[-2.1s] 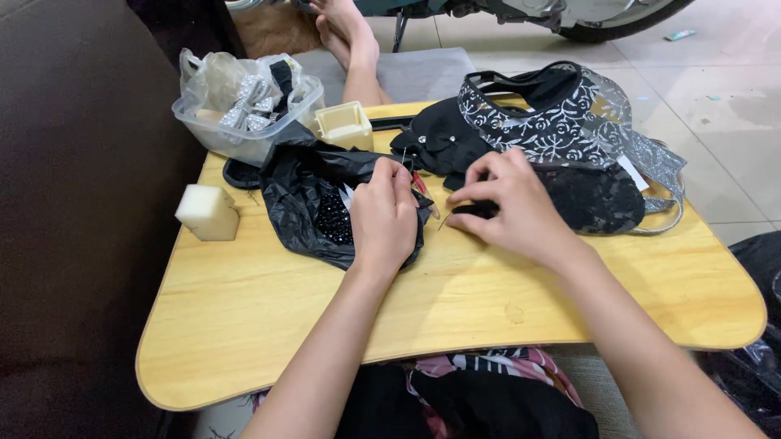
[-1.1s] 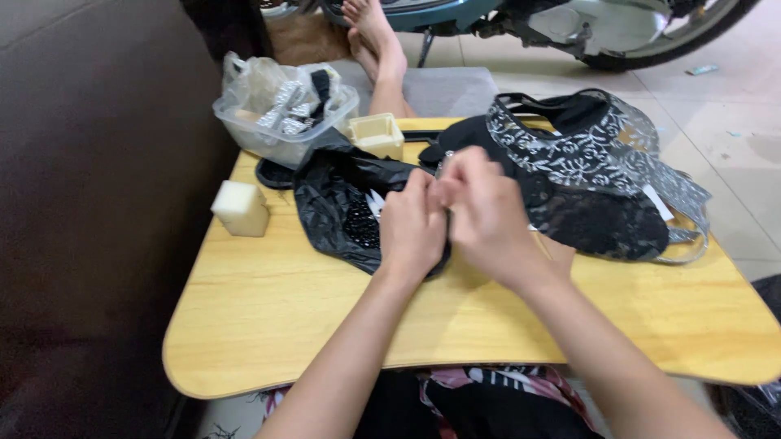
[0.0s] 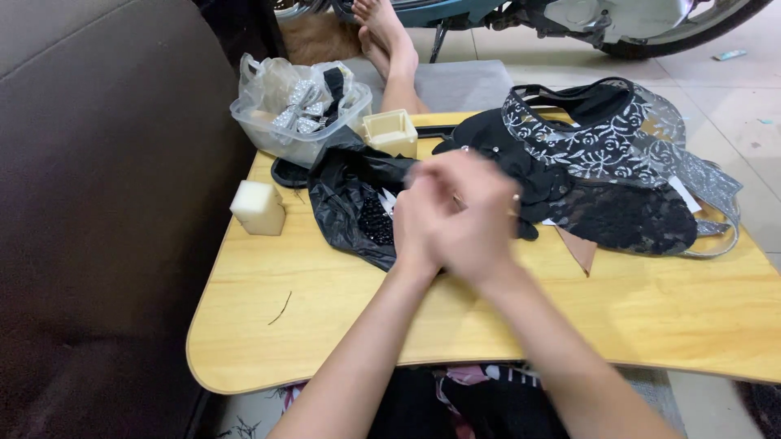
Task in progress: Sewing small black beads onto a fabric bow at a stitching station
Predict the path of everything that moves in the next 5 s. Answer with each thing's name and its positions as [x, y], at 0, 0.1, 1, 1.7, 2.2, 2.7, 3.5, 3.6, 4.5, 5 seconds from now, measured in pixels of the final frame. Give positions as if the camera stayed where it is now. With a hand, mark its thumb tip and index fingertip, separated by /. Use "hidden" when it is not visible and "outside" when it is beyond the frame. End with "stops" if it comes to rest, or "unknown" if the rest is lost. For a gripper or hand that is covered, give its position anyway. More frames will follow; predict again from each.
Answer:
red and clear handled sewing tool: [466, 196] [466, 196] [499, 153] [508, 175] hidden hidden [491, 199] [489, 199] [484, 193] [491, 199]
left hand: [445, 188]/[453, 200] [445, 182]/[448, 190] [443, 178]/[449, 186] [445, 180]/[452, 189] [445, 178]/[452, 166] [450, 179]/[459, 168] [447, 179]/[455, 164] [449, 179]/[458, 163] [452, 162]/[457, 162] [462, 171]/[471, 154]
right hand: [422, 180]/[413, 175] [483, 171]/[482, 166] [498, 154]/[500, 165] [512, 153]/[501, 163] [484, 148]/[468, 150] [472, 163]/[460, 165] [476, 158]/[473, 159] [475, 160]/[474, 160] [472, 162]/[474, 162] [473, 170]/[477, 170]

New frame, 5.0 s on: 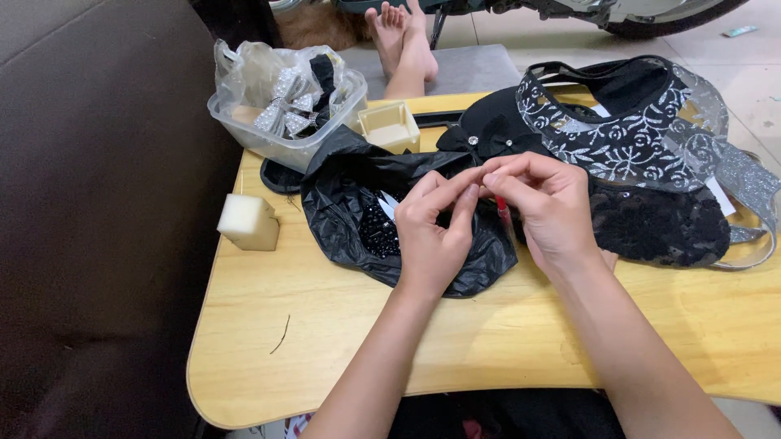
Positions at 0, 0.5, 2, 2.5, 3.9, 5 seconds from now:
red and clear handled sewing tool: [504, 213] [505, 215] [506, 215] [509, 218] [505, 218] [507, 256]
sewing needle: hidden hidden [478, 176] [484, 193] hidden hidden
left hand: [471, 184]/[482, 167] [473, 186]/[484, 167] [469, 180]/[472, 176] [473, 182]/[479, 175] [472, 182]/[479, 178] [468, 199]/[462, 203]
right hand: [483, 179]/[488, 179] [482, 183]/[485, 182] [479, 178]/[483, 178] [483, 180]/[488, 181] [486, 176]/[490, 176] [470, 215]/[473, 216]

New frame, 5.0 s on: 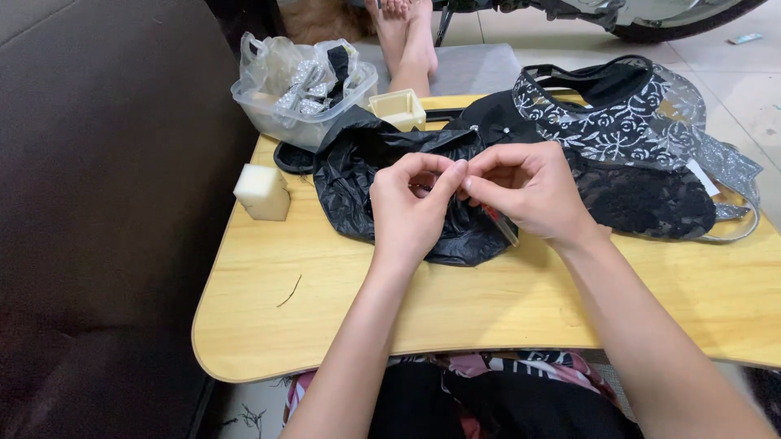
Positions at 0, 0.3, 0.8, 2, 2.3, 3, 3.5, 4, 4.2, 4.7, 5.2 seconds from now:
red and clear handled sewing tool: [498, 221] [498, 215] [505, 220] [513, 217] [519, 238] [520, 225] [522, 224] [523, 221] stops
black thread snips: [404, 193] [404, 193] [404, 193] [404, 193] [404, 193] [404, 193] [404, 193] [404, 193] [404, 193] [417, 188] [369, 168]
small black bead: hidden [398, 313] [398, 313] [398, 313] [457, 279] [479, 296] hidden hidden hidden hidden hidden
left hand: [463, 165]/[458, 169] [459, 164]/[458, 168] [429, 369]/[420, 315] [440, 241]/[440, 239] [461, 266]/[462, 259] [486, 285]/[490, 277] [491, 293]/[473, 287] [469, 277]/[453, 273] [467, 274]/[452, 272] [405, 212]/[424, 211] [398, 162]/[391, 154]
right hand: [464, 183]/[468, 183] [466, 186]/[466, 184] [465, 182]/[466, 185] [465, 175]/[470, 182] [465, 217]/[466, 218] [469, 192]/[468, 192] [471, 191]/[467, 190] [473, 189]/[473, 188] [476, 186]/[476, 183] stops

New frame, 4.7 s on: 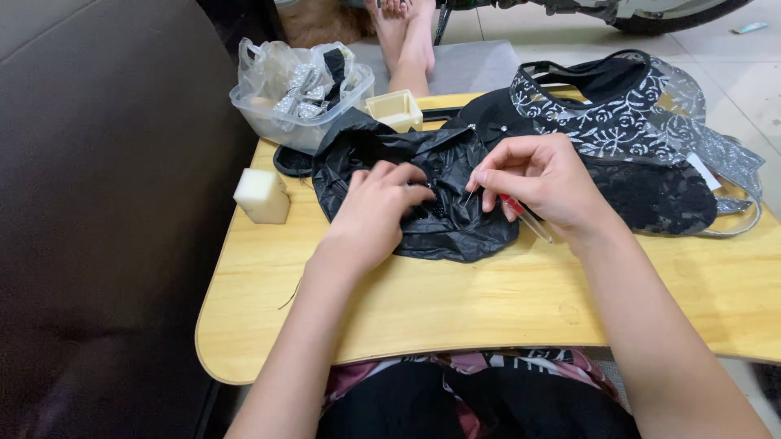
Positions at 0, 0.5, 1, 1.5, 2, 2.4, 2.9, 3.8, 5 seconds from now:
black thread snips: [415, 187] [366, 167] [378, 162] [355, 163] [362, 132] [362, 143] [363, 139] [367, 139] [332, 165]
left hand: [403, 211]/[422, 210] [395, 161]/[387, 154] [383, 156]/[363, 146] [351, 143]/[355, 140] [392, 99]/[387, 153] [388, 108]/[383, 170] [389, 108]/[385, 166] [384, 110]/[395, 163] [353, 156]/[350, 168]

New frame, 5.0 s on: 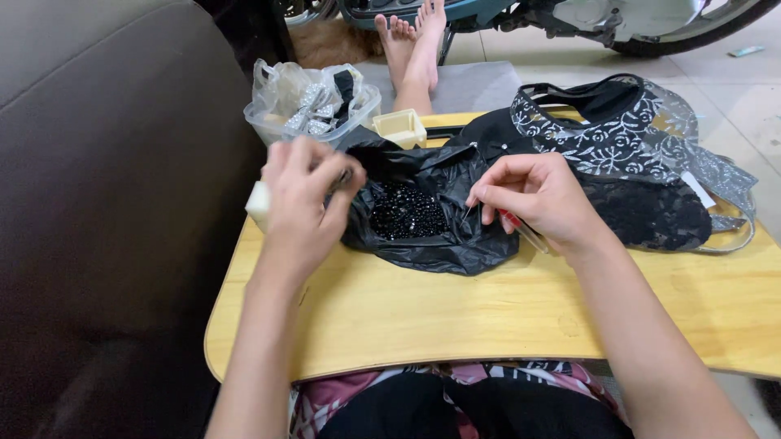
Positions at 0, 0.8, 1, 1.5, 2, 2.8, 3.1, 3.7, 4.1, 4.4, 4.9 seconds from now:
red and clear handled sewing tool: [520, 228] [515, 223] [515, 222] [511, 224] [508, 227] [465, 191] [495, 177] [530, 164] [532, 177] [522, 182] [525, 183]
black thread snips: [340, 179] [317, 215] [312, 222] stops
black thread spool with yellow ends: hidden hidden hidden hidden hidden hidden hidden hidden [441, 163] [437, 172] [442, 130]
left hand: [360, 171]/[357, 181] [348, 198]/[354, 192] [441, 177]/[444, 170] [458, 184]/[457, 182] [461, 188]/[462, 192] [434, 171]/[436, 178] [431, 156]/[430, 162] [468, 183]/[439, 196] [452, 166]/[440, 168] [440, 183]/[434, 165] [443, 140]/[442, 121]
right hand: [473, 196]/[471, 195] [474, 188]/[474, 188] [473, 187]/[472, 187] [466, 196]/[463, 194] [466, 202]/[462, 200] [466, 199]/[460, 191] [497, 185]/[493, 175] [524, 166]/[528, 161] [525, 172]/[524, 170] [515, 175]/[513, 177] [519, 173]/[516, 173]

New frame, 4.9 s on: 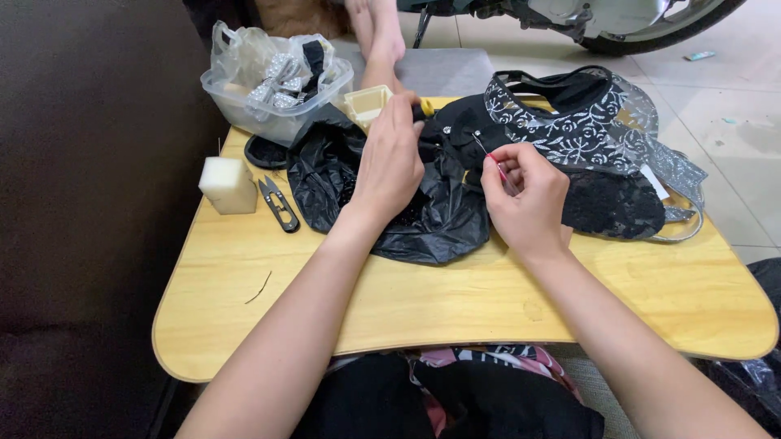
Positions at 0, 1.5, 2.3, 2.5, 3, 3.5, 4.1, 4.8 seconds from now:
red and clear handled sewing tool: [499, 169] [493, 153] [488, 169] [484, 166] [498, 141] [524, 133] [495, 151] [513, 143]
black thread spool with yellow ends: [417, 111] [440, 149] [460, 172] [459, 172] [458, 162] [483, 145] [456, 165] [471, 151]
left hand: [418, 121]/[418, 101] [461, 144]/[464, 141] [469, 155]/[470, 177] [472, 153]/[473, 181] [474, 168]/[467, 179] [461, 151]/[458, 175] [452, 127]/[471, 146] [467, 169]/[463, 166]
right hand: [493, 159]/[491, 160] [493, 151]/[492, 148] [463, 172]/[470, 162] [464, 171]/[468, 161] [486, 155]/[483, 150] [512, 145]/[510, 141] [478, 159]/[479, 154] [501, 149]/[498, 143]

